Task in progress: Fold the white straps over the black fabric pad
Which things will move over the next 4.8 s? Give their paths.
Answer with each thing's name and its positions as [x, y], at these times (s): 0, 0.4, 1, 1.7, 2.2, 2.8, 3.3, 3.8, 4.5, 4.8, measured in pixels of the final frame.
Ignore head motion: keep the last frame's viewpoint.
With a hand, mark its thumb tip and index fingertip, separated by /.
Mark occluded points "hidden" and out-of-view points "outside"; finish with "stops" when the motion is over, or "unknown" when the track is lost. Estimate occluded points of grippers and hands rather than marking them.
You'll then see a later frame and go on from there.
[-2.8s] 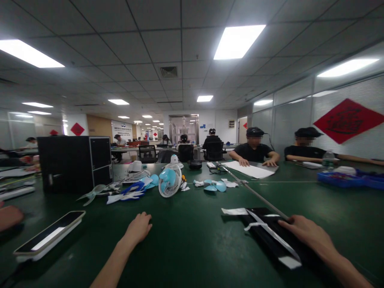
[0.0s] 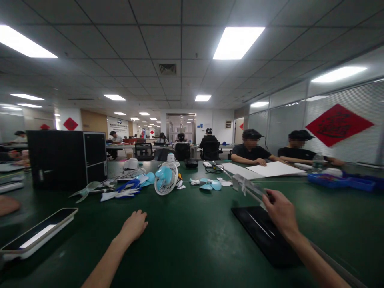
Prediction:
black rectangular pad: [265, 234] [265, 234] [264, 234] [241, 244] [189, 239] [187, 240] [185, 240] stops
white joined straps: [251, 188] [232, 195] [234, 200] [234, 200] [234, 200] [234, 200] [234, 200] [233, 199] [243, 185] [228, 176]
left hand: [146, 223]/[147, 217] [146, 223]/[147, 217] [146, 223]/[147, 217] [146, 223]/[147, 217] [164, 223]/[162, 212] [167, 235]/[165, 216] stops
right hand: [263, 194]/[262, 190] [234, 198]/[235, 199] [272, 220]/[276, 224] [242, 225]/[242, 224] [187, 223]/[185, 219] [209, 239]/[204, 218] [209, 225]/[208, 211] [233, 205]/[237, 204] [252, 194]/[250, 192] [238, 186]/[236, 183]

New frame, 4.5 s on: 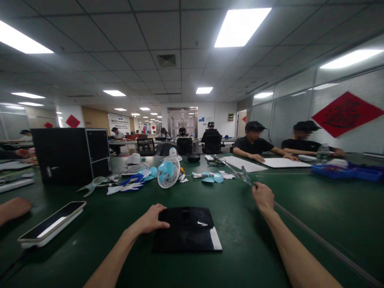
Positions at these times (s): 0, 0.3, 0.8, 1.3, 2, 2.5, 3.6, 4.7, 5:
white joined straps: [245, 178] [230, 169] [206, 170] [187, 193] [187, 224] [187, 227] [187, 228] [183, 229] [184, 229]
left hand: [169, 226]/[168, 209] [169, 225]/[168, 209] [168, 218]/[167, 205] [158, 191]/[164, 189] [167, 224]/[164, 228] [168, 227]/[165, 231] [172, 229]/[185, 230] stops
right hand: [254, 186]/[252, 184] [241, 178]/[239, 176] [223, 183]/[222, 183] [210, 197]/[210, 203] [211, 221]/[211, 223] [210, 225]/[209, 227] [211, 225]/[208, 225] [187, 257]/[185, 261] [185, 256]/[185, 262]

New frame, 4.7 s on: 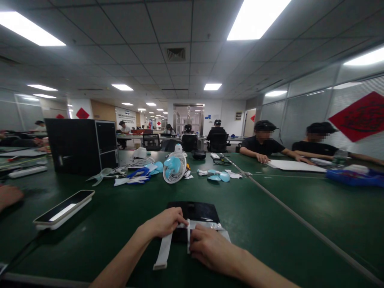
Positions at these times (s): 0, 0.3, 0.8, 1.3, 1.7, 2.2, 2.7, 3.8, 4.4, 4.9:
black rectangular pad: [193, 222] [193, 222] [193, 222] [193, 222] [193, 222] [193, 222] [193, 222] [192, 221] [205, 220] [281, 227]
white joined straps: [191, 225] [192, 225] [192, 224] [190, 224] [192, 225] [190, 223] [192, 225] [191, 224] [201, 217] [272, 217]
left hand: [177, 223]/[189, 227] [177, 223]/[190, 226] [178, 224]/[189, 226] [179, 225]/[189, 226] [180, 224]/[189, 227] [180, 224]/[190, 226] [179, 225]/[189, 227] [155, 202]/[158, 200] [154, 206]/[155, 202] [155, 206]/[156, 203]
right hand: [194, 253]/[191, 257] [191, 252]/[191, 258] [192, 248]/[189, 252] [193, 243]/[186, 244] [195, 258]/[187, 256] [189, 251]/[183, 234] [204, 239]/[198, 229] [199, 212]/[194, 202] [207, 204]/[205, 201] [285, 209]/[285, 211]

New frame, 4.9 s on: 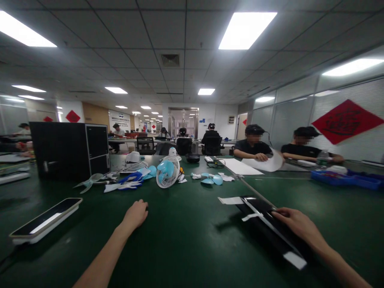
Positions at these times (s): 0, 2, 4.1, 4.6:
black rectangular pad: [270, 228] [283, 229] [283, 229] [276, 230]
white joined straps: [262, 218] [266, 226] hidden [235, 197]
right hand: [273, 210]/[273, 213] [294, 248]/[286, 241] unknown

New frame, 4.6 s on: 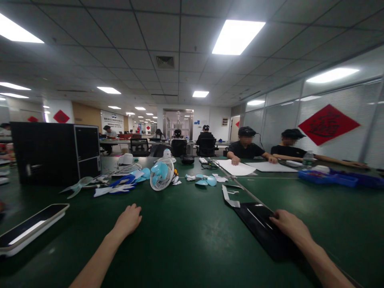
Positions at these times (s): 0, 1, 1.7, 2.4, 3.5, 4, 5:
black rectangular pad: [267, 229] [212, 232] [181, 230] [179, 225] stops
white joined straps: [227, 198] [227, 198] [227, 198] [227, 198] [227, 198] [226, 189] [236, 180]
left hand: [140, 217]/[142, 212] [141, 217]/[142, 212] [163, 228]/[164, 208] [164, 226]/[164, 208] stops
right hand: [271, 217]/[275, 221] [211, 212]/[209, 212] [192, 224]/[190, 205] [197, 227]/[194, 206] [198, 225]/[195, 204] [219, 203]/[221, 199] [244, 189]/[242, 192]

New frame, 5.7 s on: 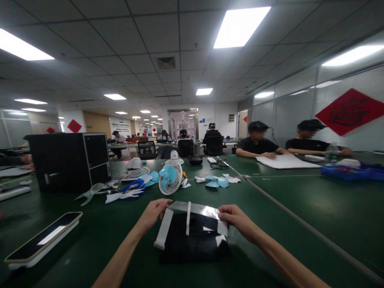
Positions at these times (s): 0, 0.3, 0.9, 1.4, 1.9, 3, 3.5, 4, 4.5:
white joined straps: [192, 208] [192, 211] [196, 239] [194, 240] stops
left hand: [169, 199]/[173, 203] [175, 210]/[173, 217] [177, 237]/[173, 243] [175, 239]/[173, 245] [175, 239]/[172, 243] [177, 239]/[193, 245] [178, 240]/[192, 246] [176, 240]/[191, 246] [178, 240]/[194, 243]
right hand: [217, 215]/[217, 220] [217, 215]/[216, 218] [222, 237]/[224, 241] [220, 236]/[219, 238] [220, 237]/[219, 237] [200, 284]/[193, 279] [196, 274]/[194, 276] [198, 270]/[190, 264] [194, 273]/[185, 251]

